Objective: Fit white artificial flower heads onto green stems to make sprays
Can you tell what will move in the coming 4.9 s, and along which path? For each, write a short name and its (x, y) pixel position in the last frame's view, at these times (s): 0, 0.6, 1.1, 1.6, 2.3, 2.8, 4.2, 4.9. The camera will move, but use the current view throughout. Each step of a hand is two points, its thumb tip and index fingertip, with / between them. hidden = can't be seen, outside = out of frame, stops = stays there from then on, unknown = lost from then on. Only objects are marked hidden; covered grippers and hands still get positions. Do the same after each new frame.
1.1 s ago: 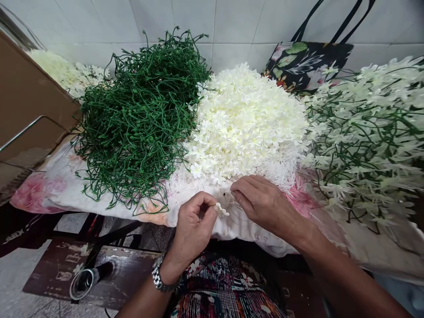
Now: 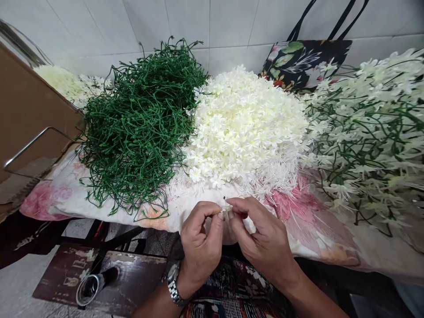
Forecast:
white artificial flower head: (225, 211) (229, 217) (232, 219) (229, 221) (221, 224) (222, 223) (236, 219) (234, 235)
green plastic stem: hidden hidden hidden hidden hidden hidden (163, 204) (204, 236)
left hand: (218, 214)/(223, 216) (218, 224)/(229, 219) (223, 229)/(236, 225) (224, 217)/(226, 218) (219, 220)/(214, 221) (221, 223)/(219, 225) (162, 219)/(170, 227) (197, 248)/(193, 254)
right hand: (237, 212)/(227, 205) (242, 220)/(232, 215) (241, 222)/(231, 217) (239, 222)/(228, 220) (232, 223)/(220, 220) (231, 223)/(222, 218) (242, 220)/(239, 222) (239, 232)/(236, 236)

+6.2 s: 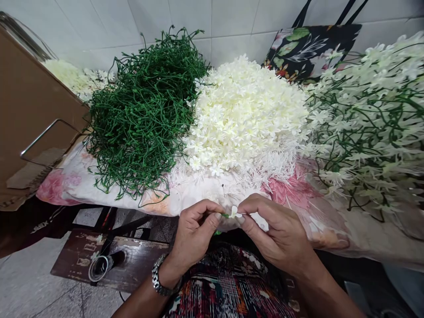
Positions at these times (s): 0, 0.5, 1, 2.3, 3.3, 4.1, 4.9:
white artificial flower head: (235, 213) (230, 212) (228, 212) (226, 204) (229, 208) (232, 208) (227, 207)
green plastic stem: (223, 220) (225, 218) (222, 220) (222, 214) (223, 211) (228, 219) (226, 216)
right hand: (242, 213)/(241, 220) (238, 214)/(234, 220) (238, 212)/(233, 220) (231, 206)/(228, 212) (238, 212)/(234, 204) (240, 207)/(234, 213) (234, 206)/(228, 209)

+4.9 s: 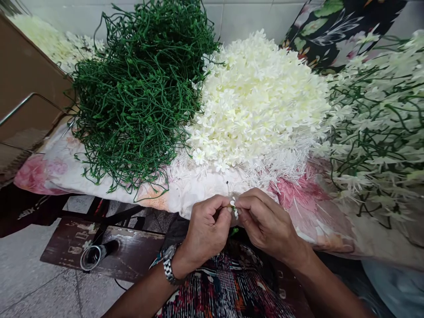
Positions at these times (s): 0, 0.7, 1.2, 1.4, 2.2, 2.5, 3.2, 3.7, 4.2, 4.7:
green plastic stem: (232, 217) (232, 215) (231, 212) (231, 211) (223, 205) (210, 229) (211, 233) (212, 235) (222, 225) (228, 222)
left hand: (227, 209)/(231, 221) (224, 215)/(236, 217) (223, 211)/(233, 216) (223, 211)/(233, 215) (222, 202)/(226, 208) (231, 208)/(226, 213) (233, 213)/(226, 222) (233, 212)/(227, 219) (231, 208)/(228, 213) (229, 208)/(232, 215)
right hand: (241, 207)/(236, 211) (247, 215)/(242, 218) (245, 212)/(241, 216) (243, 209)/(240, 215) (243, 205)/(236, 205) (243, 214)/(234, 215) (239, 216)/(235, 223) (241, 214)/(233, 219) (247, 216)/(242, 208) (243, 207)/(237, 212)

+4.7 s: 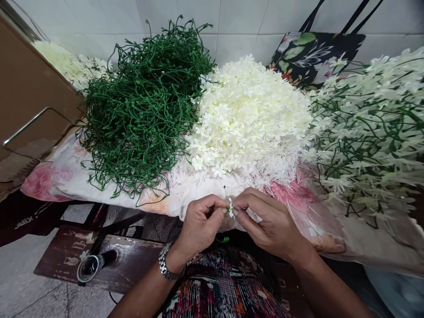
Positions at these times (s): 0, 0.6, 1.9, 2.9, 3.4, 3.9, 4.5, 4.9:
white artificial flower head: (231, 208) (228, 206) (197, 216) (201, 200) (196, 207) (199, 205) (195, 188) (197, 185)
green plastic stem: (225, 223) (224, 218) (197, 226) (215, 203) (213, 211) (215, 206) (196, 196) (188, 170)
thin white flower stamen: hidden hidden hidden (235, 201) (229, 211) (234, 207) (236, 197) (232, 196)
left hand: (226, 209)/(229, 216) (223, 205)/(227, 214) (221, 227)/(221, 223) (221, 202)/(224, 204) (225, 209)/(223, 211) (223, 200)/(225, 204) (205, 183)/(210, 179) (188, 168)/(192, 169)
right hand: (239, 208)/(233, 213) (233, 203)/(229, 210) (217, 240)/(204, 234) (245, 203)/(239, 209) (234, 212)/(226, 216) (274, 232)/(276, 213) (241, 201)/(238, 202) (243, 198)/(239, 199)

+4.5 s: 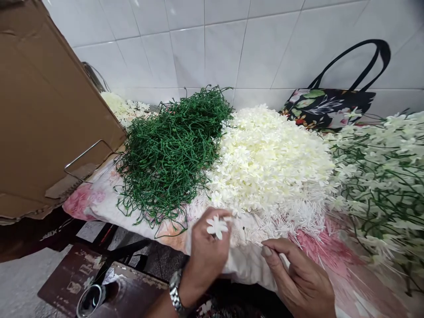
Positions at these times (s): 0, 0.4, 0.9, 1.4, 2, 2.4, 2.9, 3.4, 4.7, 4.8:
white artificial flower head: (217, 227) (218, 224) (221, 220) (220, 228) (226, 252) (227, 251) (220, 241) (228, 243) (236, 254) (238, 258)
green plastic stem: (217, 237) (209, 205) (217, 229) (222, 237) (229, 263) (230, 261) (224, 253) (230, 254) (251, 261) (249, 264)
white artificial flower head: hidden hidden (233, 218) (244, 233) (254, 249) (259, 255) (254, 254) (265, 257) (263, 262) (261, 262)
thin white flower stamen: (260, 245) (256, 242) (256, 243) (256, 244) (259, 251) (264, 258) (263, 258) hidden hidden hidden
left hand: (226, 223)/(232, 219) (208, 202)/(212, 204) (225, 219)/(234, 216) (240, 229)/(239, 234) (246, 248)/(249, 256) (248, 250)/(253, 251) (249, 250)/(247, 251) (251, 253)/(257, 254) (253, 259)/(262, 275) (250, 259)/(258, 280)
right hand: (266, 251)/(263, 251) (268, 247)/(264, 248) (267, 246)/(262, 249) (266, 249)/(261, 252) (265, 251)/(262, 260) (267, 262)/(263, 262) (261, 267)/(261, 248) (275, 259)/(273, 264) (273, 261)/(272, 271) (272, 262)/(269, 271)

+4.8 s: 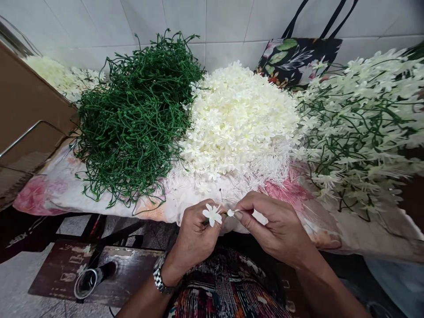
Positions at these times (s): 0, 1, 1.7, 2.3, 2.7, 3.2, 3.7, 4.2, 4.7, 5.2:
white artificial flower head: (212, 215) (220, 207) (204, 200) (207, 204) (210, 202) (213, 202) (208, 202) (203, 203) (207, 197) (202, 196)
green plastic stem: (221, 217) (213, 212) (203, 210) (205, 213) (207, 209) (208, 208) (204, 205) (204, 212) (206, 206) (202, 204)
white artificial flower head: (231, 213) (227, 205) (222, 201) (223, 205) (224, 204) (222, 206) (219, 207) (225, 205) (222, 201) (216, 200)
left hand: (222, 213)/(230, 228) (215, 212)/(216, 223) (217, 203)/(222, 210) (217, 204)/(223, 213) (215, 204)/(220, 217) (213, 205)/(217, 217) (217, 203)/(212, 219) (218, 205)/(224, 208) (218, 199)/(211, 219) (215, 197)/(205, 218)
right hand: (240, 210)/(237, 218) (233, 204)/(229, 211) (227, 208)/(224, 198) (232, 207)/(225, 206) (230, 202)/(226, 207) (227, 200)/(222, 206) (230, 205)/(223, 208) (234, 202)/(229, 209) (229, 196)/(226, 203) (223, 195)/(221, 203)

